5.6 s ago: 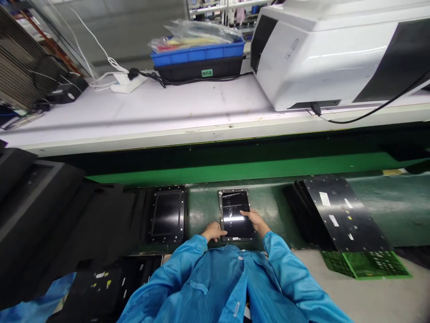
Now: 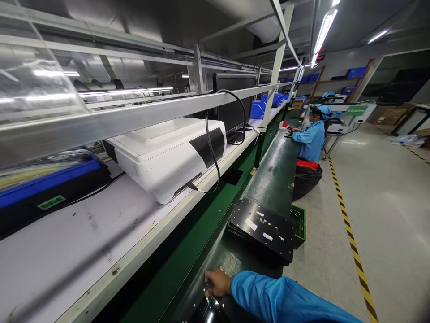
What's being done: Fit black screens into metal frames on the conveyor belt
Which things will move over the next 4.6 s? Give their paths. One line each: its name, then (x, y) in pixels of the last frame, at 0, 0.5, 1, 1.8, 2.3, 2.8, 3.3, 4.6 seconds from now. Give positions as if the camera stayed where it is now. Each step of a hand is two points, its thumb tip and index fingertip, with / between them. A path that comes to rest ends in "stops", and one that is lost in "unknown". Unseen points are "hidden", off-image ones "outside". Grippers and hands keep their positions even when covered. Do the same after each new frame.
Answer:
glossy black screen: (210, 313) (202, 322) outside outside outside hidden hidden hidden
metal frame with studs: (207, 311) (201, 321) outside outside outside hidden hidden hidden
black cover plate with white labels: hidden hidden outside outside outside outside outside (263, 232)
right hand: (207, 301)/(205, 285) (207, 298)/(205, 285) (219, 298)/(217, 288) outside/(216, 322) outside (222, 319)/(225, 322) (233, 322)/(231, 316) (264, 211)/(265, 210)

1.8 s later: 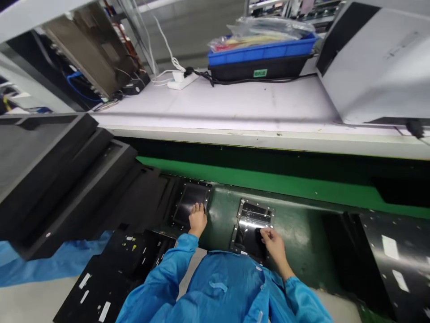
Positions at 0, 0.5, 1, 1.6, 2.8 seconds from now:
black cover plate with white labels: (191, 205) (218, 208) (251, 232) (250, 235) (411, 286)
left hand: (202, 215)/(201, 205) (208, 202)/(204, 195) unknown
right hand: (261, 230)/(260, 232) (244, 226)/(240, 229) (267, 236)/(263, 239) (269, 247)/(268, 244) outside

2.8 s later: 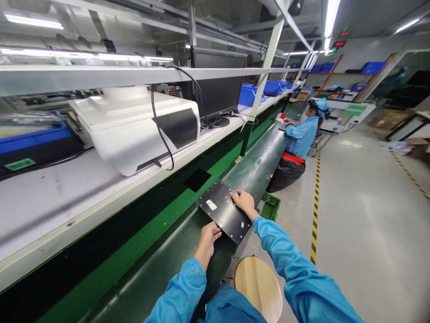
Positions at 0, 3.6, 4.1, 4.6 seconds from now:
metal frame with studs: hidden (132, 284) (161, 272) (173, 273)
right hand: (232, 194)/(235, 194) (127, 301)/(138, 294) (166, 258)/(169, 269) (177, 247)/(179, 243)

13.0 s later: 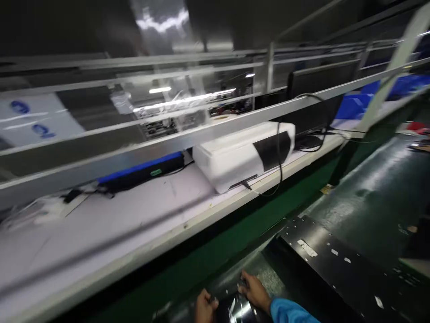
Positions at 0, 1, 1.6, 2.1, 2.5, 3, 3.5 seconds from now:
black cover plate with small label: hidden outside outside outside outside outside (304, 297)
metal frame with studs: (232, 307) outside hidden hidden hidden hidden hidden
glossy black screen: (234, 308) outside hidden hidden hidden hidden hidden
left hand: (219, 287)/(211, 289) outside outside outside outside outside outside/(286, 320)
right hand: (241, 285)/(240, 278) outside (255, 322)/outside unknown

